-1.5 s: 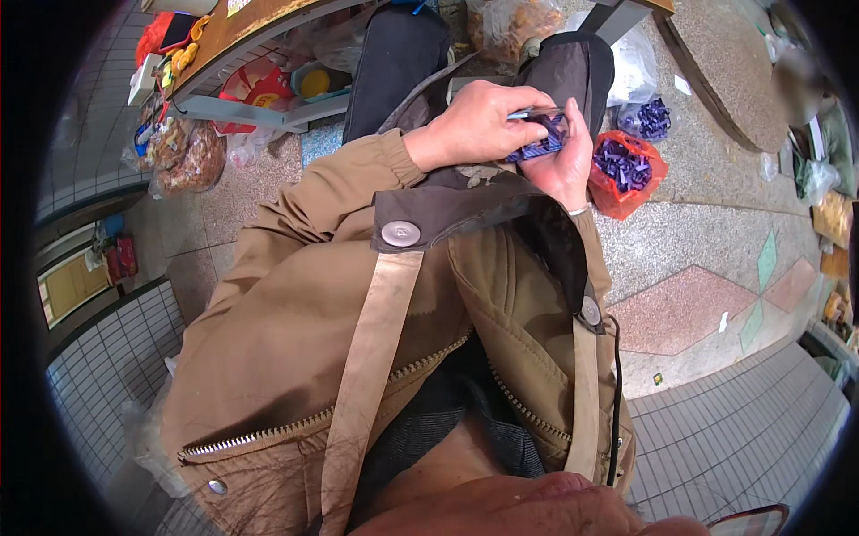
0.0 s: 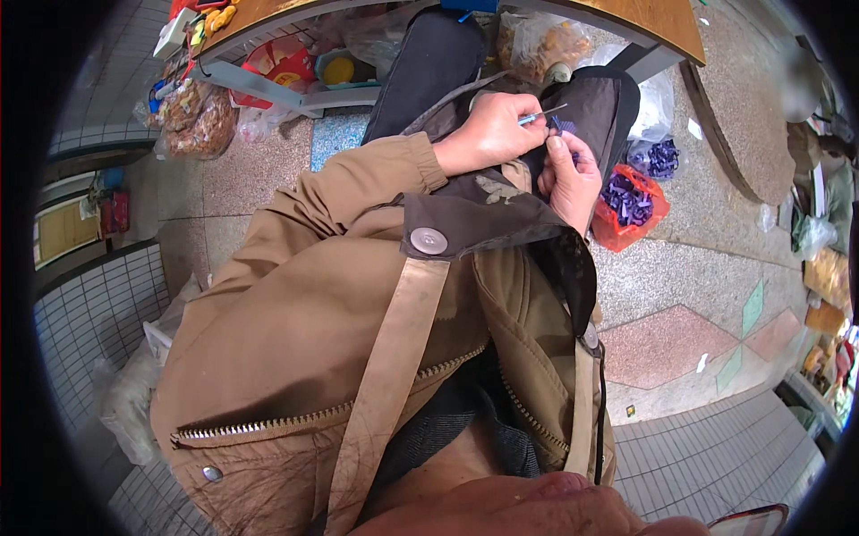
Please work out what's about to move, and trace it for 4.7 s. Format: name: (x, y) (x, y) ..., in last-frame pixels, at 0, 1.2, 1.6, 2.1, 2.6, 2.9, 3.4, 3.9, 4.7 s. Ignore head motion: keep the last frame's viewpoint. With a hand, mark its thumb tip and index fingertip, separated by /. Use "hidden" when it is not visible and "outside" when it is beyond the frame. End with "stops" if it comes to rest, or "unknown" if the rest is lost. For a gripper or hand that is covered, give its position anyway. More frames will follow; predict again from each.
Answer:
small thread snips with blue handle: (541, 115) (546, 132) (546, 131) (540, 125) (546, 130) (544, 131) (531, 136) (542, 142) (534, 142)
purple striped ribbon: (558, 130) (576, 139) (575, 139) (576, 136) (571, 135) (569, 136) (574, 143) (567, 139) (567, 137)
left hand: (545, 128)/(532, 126) (544, 140)/(541, 132) (545, 138)/(541, 131) (539, 135)/(534, 127) (539, 134)/(537, 129) (536, 135)/(535, 128) (531, 146)/(532, 134) stops
right hand: (558, 139)/(558, 136) (559, 145)/(564, 140) (559, 145)/(564, 140) (560, 149)/(568, 144) (555, 151)/(560, 147) (552, 151)/(558, 146) (582, 145)/(577, 148) (573, 143)/(567, 147) (573, 140)/(572, 138)

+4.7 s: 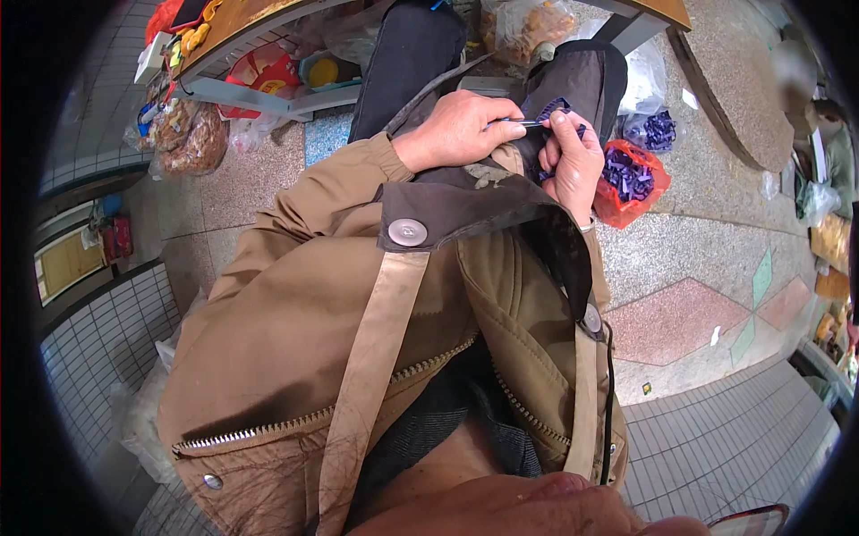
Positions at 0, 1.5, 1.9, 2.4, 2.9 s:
small thread snips with blue handle: (521, 122) (531, 122) (508, 92) (511, 87) (514, 96)
purple striped ribbon: (554, 114) (545, 128) (536, 130) (543, 119) (526, 117)
left hand: (519, 130)/(516, 121) (530, 121)/(540, 115) (524, 105)/(504, 118) (530, 126)/(526, 120) (509, 100)/(507, 92)
right hand: (560, 116)/(560, 114) (518, 128)/(513, 130) (538, 132)/(521, 125) (543, 117)/(544, 111) (519, 120)/(524, 117)

